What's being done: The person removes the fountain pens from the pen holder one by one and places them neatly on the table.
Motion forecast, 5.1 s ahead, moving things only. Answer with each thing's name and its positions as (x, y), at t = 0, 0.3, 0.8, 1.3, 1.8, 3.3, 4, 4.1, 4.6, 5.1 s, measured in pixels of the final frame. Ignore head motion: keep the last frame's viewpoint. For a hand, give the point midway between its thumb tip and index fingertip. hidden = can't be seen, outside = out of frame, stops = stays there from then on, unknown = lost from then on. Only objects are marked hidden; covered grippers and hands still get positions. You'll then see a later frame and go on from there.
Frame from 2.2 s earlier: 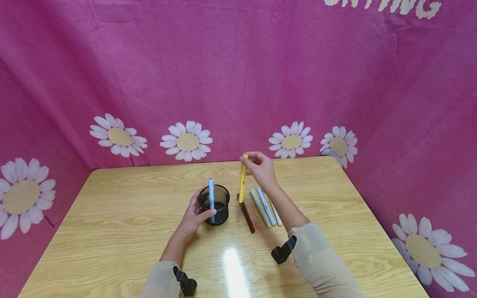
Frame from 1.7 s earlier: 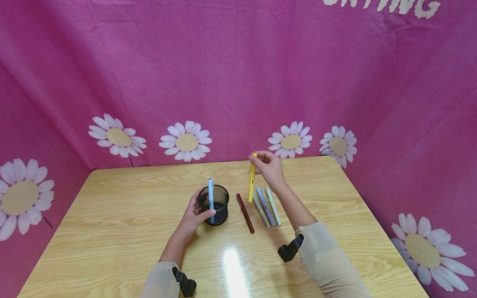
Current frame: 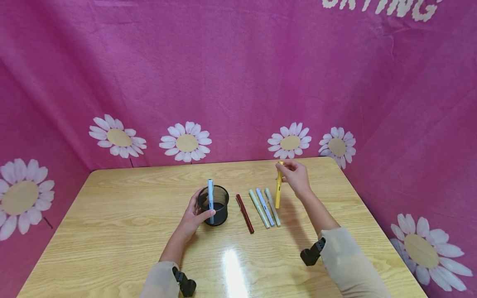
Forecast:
yellow fountain pen: (279, 185) (282, 188) (289, 191) (292, 194) (293, 197) (286, 204) (283, 205) (283, 206) (282, 207) (277, 207)
right hand: (279, 163) (282, 166) (287, 169) (291, 171) (292, 175) (283, 183) (277, 187) stops

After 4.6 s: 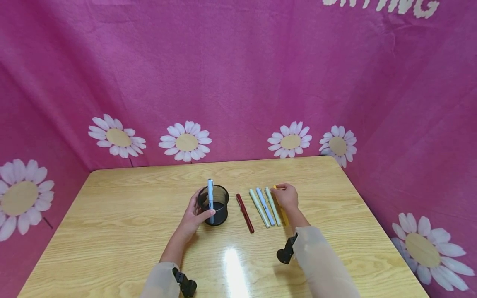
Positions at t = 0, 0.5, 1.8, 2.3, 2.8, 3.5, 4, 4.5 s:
right hand: (275, 187) (275, 187) (274, 186) (272, 183) (264, 180) (250, 178) (239, 180) (226, 180)

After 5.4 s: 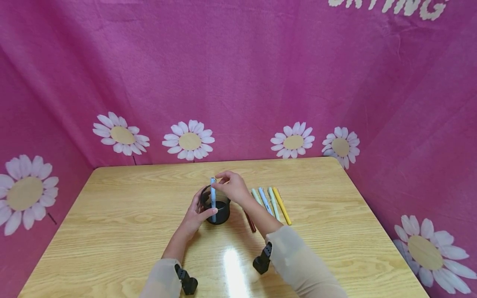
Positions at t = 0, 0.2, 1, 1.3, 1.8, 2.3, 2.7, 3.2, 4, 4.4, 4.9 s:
light blue fountain pen: (213, 199) (213, 199) (214, 199) (213, 199) (212, 201) (209, 201) (208, 201) (211, 197) (218, 182) (222, 180) (229, 181)
right hand: (218, 180) (218, 179) (216, 179) (216, 181) (213, 184) (209, 185) (208, 185) (210, 179) (219, 163) (223, 160) (229, 161)

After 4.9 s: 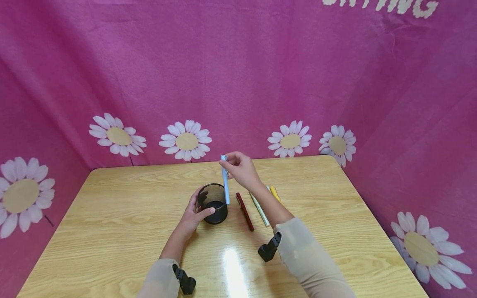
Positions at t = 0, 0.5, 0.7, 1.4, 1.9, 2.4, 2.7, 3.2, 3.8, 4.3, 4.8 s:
light blue fountain pen: (226, 180) (236, 179) (240, 179) (256, 181) (268, 182) (278, 185) (282, 187) (287, 192) (291, 198) stops
right hand: (225, 160) (235, 159) (240, 159) (255, 161) (268, 162) (278, 165) (281, 167) (286, 172) (289, 178) stops

